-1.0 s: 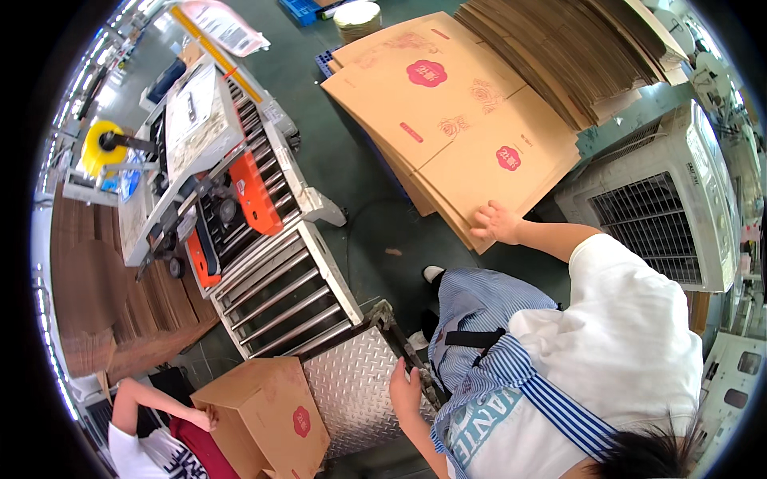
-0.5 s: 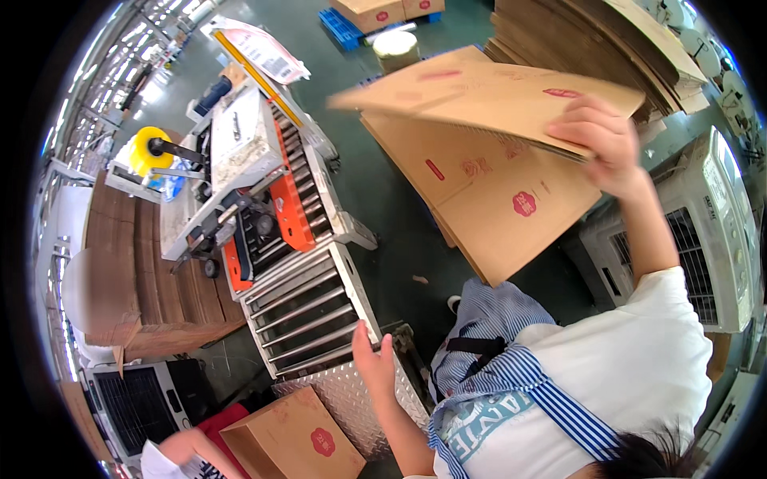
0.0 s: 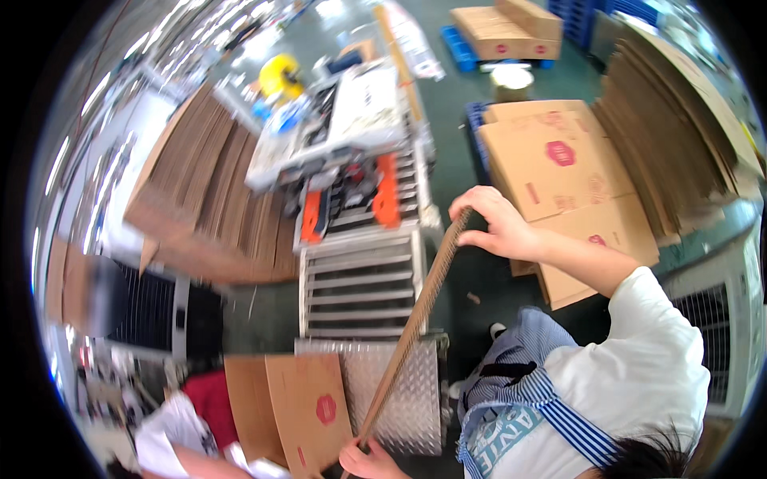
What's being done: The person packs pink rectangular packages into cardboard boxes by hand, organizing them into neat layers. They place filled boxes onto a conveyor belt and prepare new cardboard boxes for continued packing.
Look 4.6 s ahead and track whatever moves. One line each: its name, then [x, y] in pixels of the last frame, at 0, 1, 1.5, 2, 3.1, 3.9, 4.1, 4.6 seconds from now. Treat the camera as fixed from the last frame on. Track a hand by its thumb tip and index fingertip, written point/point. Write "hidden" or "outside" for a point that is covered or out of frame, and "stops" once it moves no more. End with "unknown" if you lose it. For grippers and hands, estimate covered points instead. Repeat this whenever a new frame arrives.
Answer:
brown cardboard box with red logo: [413, 323] [399, 378] [383, 401] [385, 424] [391, 390] [362, 441] stops
left hand: [369, 430]/[358, 439] [428, 419]/[422, 421] [385, 426]/[358, 420] outside [399, 457]/[389, 466] outside outside outside
right hand: [466, 242]/[460, 221] [417, 346]/[407, 323] [329, 381]/[318, 376] [398, 322]/[408, 319] [380, 302]/[373, 291] outside outside outside

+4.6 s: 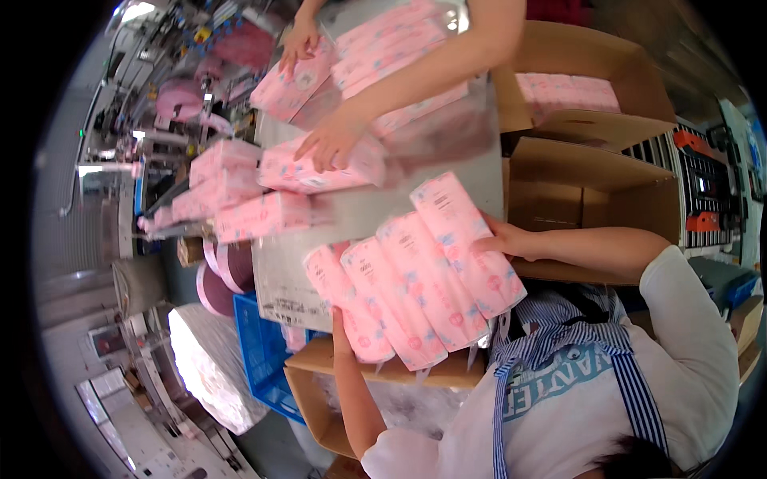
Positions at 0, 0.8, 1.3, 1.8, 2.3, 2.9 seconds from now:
bunch of four pink packages: [417, 275] [585, 228] [547, 212] [557, 211] stops
single pink package: [228, 189] [228, 189] [228, 189] [355, 158] [416, 164] [610, 238]
left hand: [332, 306]/[352, 296] [510, 181]/[518, 201] [544, 246]/[520, 216] [491, 140]/[488, 139] [425, 185]/[418, 168] [441, 367]/[428, 367]
right hand: [473, 248]/[464, 211] [638, 193]/[622, 197] [574, 243]/[589, 214] [588, 243]/[588, 228] [454, 193]/[441, 150] [631, 223]/[641, 180]

